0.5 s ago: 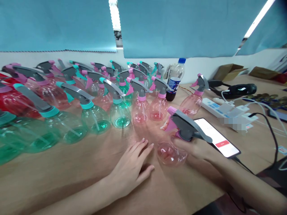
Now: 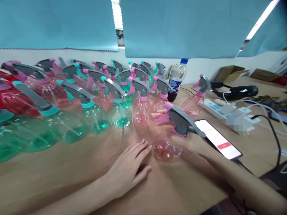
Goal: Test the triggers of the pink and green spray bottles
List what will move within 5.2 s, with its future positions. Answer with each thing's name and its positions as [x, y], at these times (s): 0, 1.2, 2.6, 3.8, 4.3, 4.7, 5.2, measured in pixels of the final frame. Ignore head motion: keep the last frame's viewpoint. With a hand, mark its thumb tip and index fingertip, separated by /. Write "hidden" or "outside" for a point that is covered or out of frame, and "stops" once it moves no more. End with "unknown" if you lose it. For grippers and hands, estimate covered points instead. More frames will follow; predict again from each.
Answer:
pink spray bottle with gray head: [173, 139] [178, 139] stops
right hand: [168, 134]/[153, 121] [171, 136]/[167, 132] [174, 137]/[170, 138] [171, 136]/[170, 139] [170, 138]/[167, 140] stops

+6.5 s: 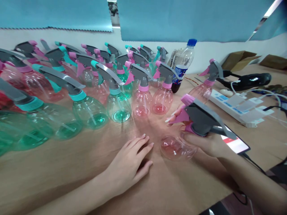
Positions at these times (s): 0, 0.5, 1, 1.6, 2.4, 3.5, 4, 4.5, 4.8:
right hand: [178, 132]/[189, 135] [175, 132]/[179, 133] unknown

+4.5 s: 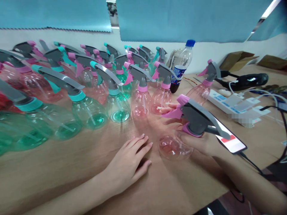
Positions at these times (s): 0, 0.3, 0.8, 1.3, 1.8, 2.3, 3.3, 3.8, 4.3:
pink spray bottle with gray head: [183, 135] [183, 134] [183, 135] [185, 132] [187, 137] [183, 137] [180, 136] [195, 106] [185, 93]
left hand: [148, 160]/[152, 145] [149, 160]/[152, 145] [148, 161]/[152, 146] [148, 160]/[152, 145] [148, 160]/[153, 146] [148, 161]/[152, 146] [151, 155]/[153, 143] [167, 144]/[169, 135] [178, 135]/[180, 127]
right hand: [173, 133]/[174, 138] [175, 132]/[174, 136] [173, 131]/[165, 124] [176, 127]/[171, 124] [178, 129]/[174, 129] [173, 131]/[169, 132] [172, 149]/[173, 130] [189, 114]/[194, 104] [180, 97]/[186, 88]

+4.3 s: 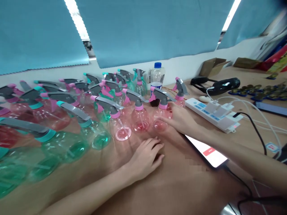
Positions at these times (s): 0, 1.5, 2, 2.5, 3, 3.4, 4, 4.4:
pink spray bottle with gray head: [179, 100] hidden [187, 116] [151, 146] [129, 180] [127, 176] [127, 168] [127, 163]
left hand: [162, 156]/[164, 147] [162, 154]/[164, 145] [160, 151]/[157, 131] [155, 174]/[142, 137] outside/[127, 165] [122, 204]/[118, 171] [118, 196]/[118, 170] [116, 194]/[115, 169]

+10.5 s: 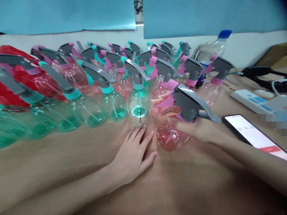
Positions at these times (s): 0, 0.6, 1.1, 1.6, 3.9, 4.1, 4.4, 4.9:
pink spray bottle with gray head: [178, 127] [178, 126] [177, 127] [177, 126] [180, 135] stops
right hand: [171, 118]/[161, 110] [169, 117]/[173, 122] [170, 118]/[160, 112] [168, 117]/[160, 110] [174, 130]/[158, 116] [171, 131]/[158, 116] [171, 131]/[159, 104] [169, 129]/[155, 104]

